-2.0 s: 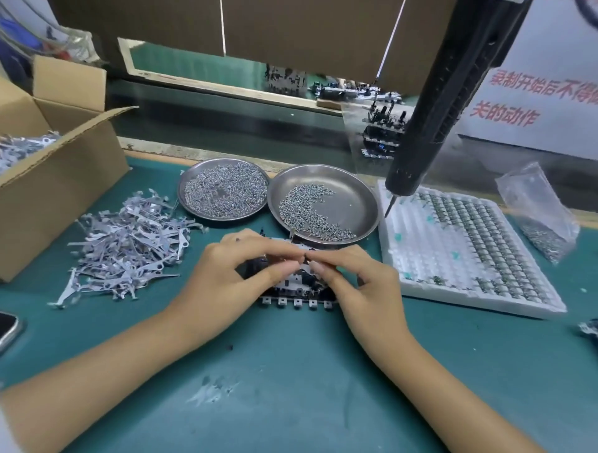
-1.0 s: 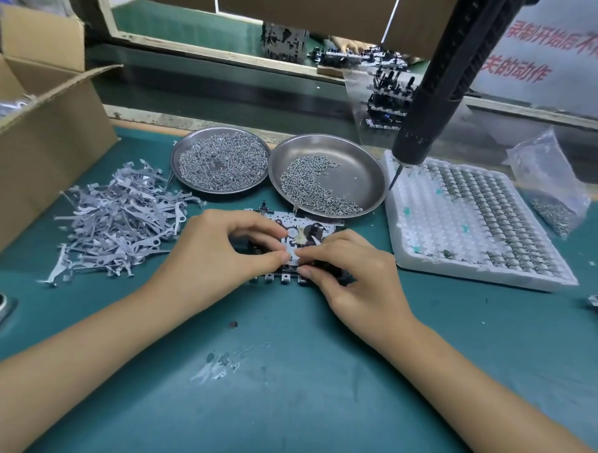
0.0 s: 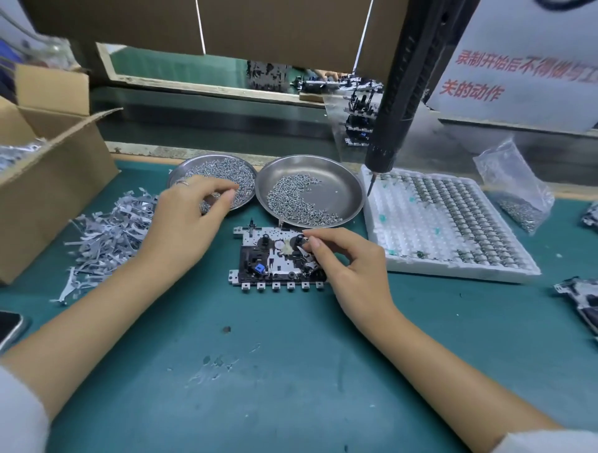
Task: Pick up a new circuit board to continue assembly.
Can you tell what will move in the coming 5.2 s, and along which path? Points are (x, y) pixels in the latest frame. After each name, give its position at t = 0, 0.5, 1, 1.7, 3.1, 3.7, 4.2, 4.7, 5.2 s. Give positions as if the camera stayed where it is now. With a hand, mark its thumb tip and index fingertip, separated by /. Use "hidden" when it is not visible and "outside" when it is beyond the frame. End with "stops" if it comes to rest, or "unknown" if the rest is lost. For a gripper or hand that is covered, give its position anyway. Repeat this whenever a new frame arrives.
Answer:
left hand: (233, 195)/(240, 188) (223, 183)/(231, 186) (218, 185)/(220, 183) (219, 182)/(219, 183) (283, 212)/(281, 197) (296, 209)/(287, 186) (296, 212)/(285, 186) (294, 212)/(301, 192) (273, 201)/(277, 192)
right hand: (310, 241)/(303, 233) (311, 240)/(302, 234) (313, 239)/(304, 231) (311, 241)/(301, 234) (320, 203)/(319, 192) (300, 199)/(302, 188) (293, 201)/(293, 201) (298, 195)/(287, 208) (478, 239)/(456, 231)

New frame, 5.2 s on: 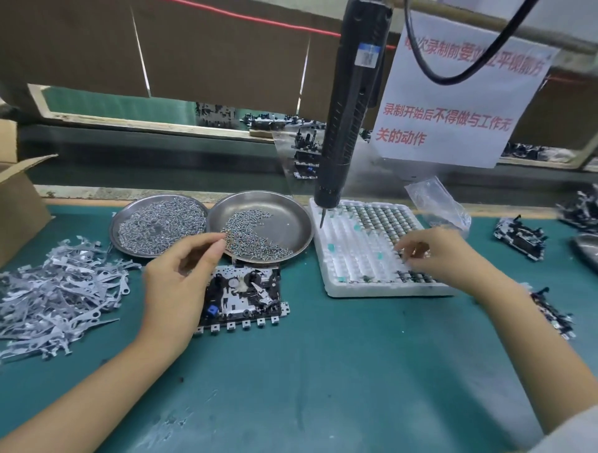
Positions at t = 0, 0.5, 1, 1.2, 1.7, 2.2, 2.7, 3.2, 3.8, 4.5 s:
black electric screwdriver: (350, 103) (350, 103) (350, 103) (350, 103) (350, 103) (350, 103) (350, 103) (350, 103) (350, 103) (307, 132)
small green component: hidden (398, 250) (243, 253) (244, 255) (248, 257) (242, 263) (230, 307) (225, 313) (228, 310) (232, 308)
left hand: (223, 243)/(226, 234) (232, 252)/(232, 241) (239, 256)/(241, 243) (246, 259)/(246, 248) (248, 262)/(251, 252) (251, 265)/(243, 243) (205, 264)/(216, 256) (225, 288)/(235, 276) (238, 319)/(247, 289) (241, 319)/(246, 297)
right hand: (413, 261)/(395, 255) (408, 254)/(396, 253) (256, 257)/(249, 244) (252, 261)/(251, 245) (254, 260)/(252, 248) (250, 265)/(243, 255) (237, 309)/(230, 302) (238, 312)/(229, 310) (246, 304)/(235, 297) (263, 152)/(283, 151)

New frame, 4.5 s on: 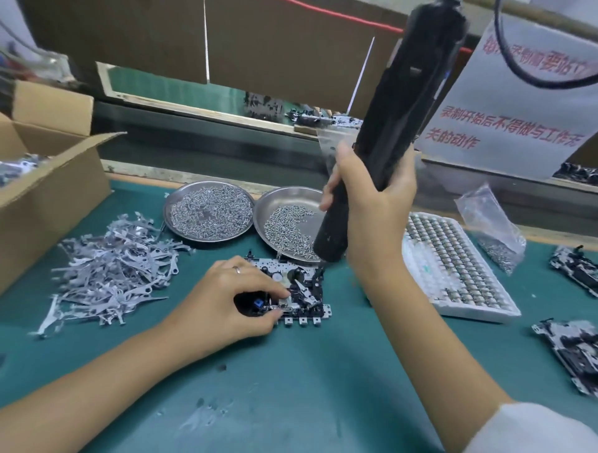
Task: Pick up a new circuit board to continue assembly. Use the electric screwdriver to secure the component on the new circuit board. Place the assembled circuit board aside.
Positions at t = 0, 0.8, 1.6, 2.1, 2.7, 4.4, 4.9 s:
black and silver circuit board mechanism: (360, 161) (360, 161) (360, 161) (360, 161) (360, 161) (360, 161) (358, 144)
black electric screwdriver: (391, 133) (366, 161) (366, 162) (372, 168) (412, 108) stops
left hand: (283, 315)/(291, 294) (284, 315)/(285, 297) (283, 315)/(285, 296) (279, 315)/(289, 295) (260, 254)/(269, 245) (292, 215)/(297, 209) unknown
right hand: (337, 150)/(357, 151) (302, 189)/(323, 189) (301, 193)/(321, 200) (315, 192)/(335, 196) (301, 262)/(302, 241) (317, 289)/(305, 267) (316, 274)/(303, 253)

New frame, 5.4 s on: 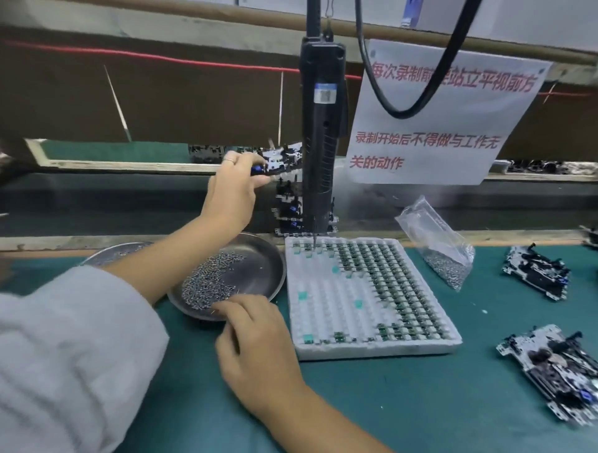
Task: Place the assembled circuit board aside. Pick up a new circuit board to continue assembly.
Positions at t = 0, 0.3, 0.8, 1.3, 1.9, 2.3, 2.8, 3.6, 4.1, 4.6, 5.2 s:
black and silver circuit board mechanism: (280, 160) (195, 232) (160, 397) (147, 394) stops
small gray metal lever: hidden hidden hidden (46, 340) (161, 356) (175, 369) (178, 376) (184, 373) (190, 372) (189, 377) (193, 371)
left hand: (255, 175)/(258, 161) (149, 258)/(157, 222) (115, 433)/(120, 375) (74, 326)/(74, 306) (150, 347)/(169, 331) (156, 371)/(173, 352) (165, 393)/(165, 379) (161, 393)/(166, 372) (165, 394)/(168, 366) (124, 285)/(129, 265) (119, 285)/(127, 275)
right hand: (227, 327)/(216, 304) (255, 299)/(250, 272) (161, 431)/(165, 377) (168, 418)/(168, 370) (179, 358)/(163, 336) (193, 359)/(178, 346) (186, 370)/(172, 356) (183, 393)/(171, 369) (200, 355)/(183, 353) (201, 352)/(180, 351) (204, 349)/(185, 348)

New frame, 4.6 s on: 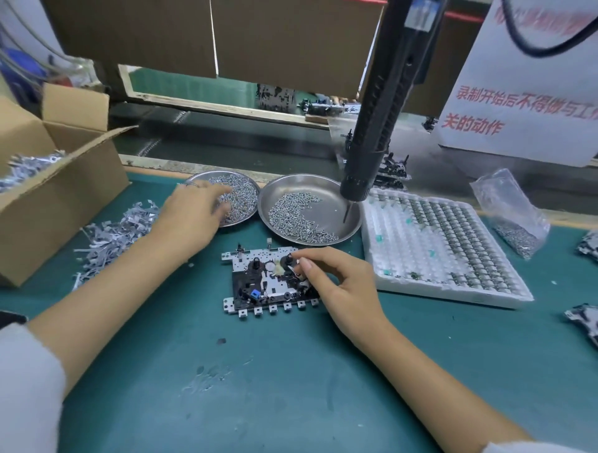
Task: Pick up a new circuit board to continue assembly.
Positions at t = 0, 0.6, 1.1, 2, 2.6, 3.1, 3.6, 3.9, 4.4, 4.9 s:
left hand: (227, 203)/(229, 188) (228, 200)/(234, 194) (225, 207)/(229, 202) (226, 206)/(227, 203) (224, 206)/(226, 204) (251, 203)/(256, 195) (307, 239)/(309, 216) (305, 238)/(304, 208) (316, 237)/(307, 210) (223, 195)/(227, 185)
right hand: (301, 262)/(290, 256) (303, 261)/(291, 256) (303, 261)/(291, 256) (301, 260)/(289, 255) (301, 261)/(289, 255) (299, 253)/(290, 242) (309, 235)/(291, 244) (309, 235)/(299, 245) (317, 232)/(307, 251) (318, 231)/(311, 245)

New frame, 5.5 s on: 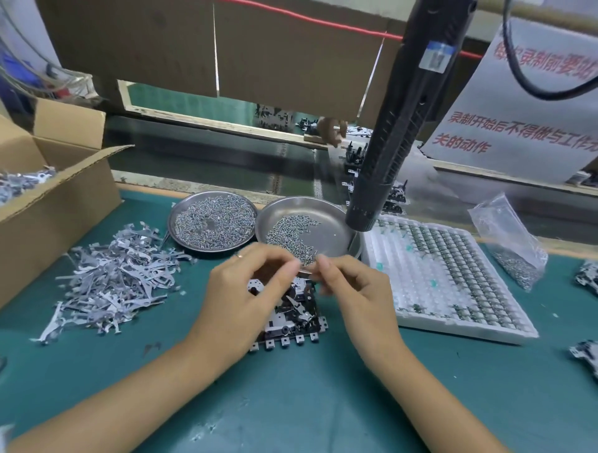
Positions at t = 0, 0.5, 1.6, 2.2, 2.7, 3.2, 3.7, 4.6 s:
small green component: hidden hidden hidden hidden hidden (451, 273) (307, 272) (310, 278)
left hand: (302, 260)/(300, 268) (268, 246)/(273, 238) (302, 278)/(303, 259) (307, 281)/(309, 272) (284, 255)/(291, 242) (287, 257)/(285, 247) (298, 279)/(298, 262) (308, 289)/(310, 274)
right hand: (316, 260)/(307, 271) (308, 252)/(300, 248) (307, 268)/(304, 255) (306, 271)/(295, 257) (470, 274)/(455, 267) (473, 278)/(449, 269) (314, 282)/(311, 266) (311, 284)/(309, 267)

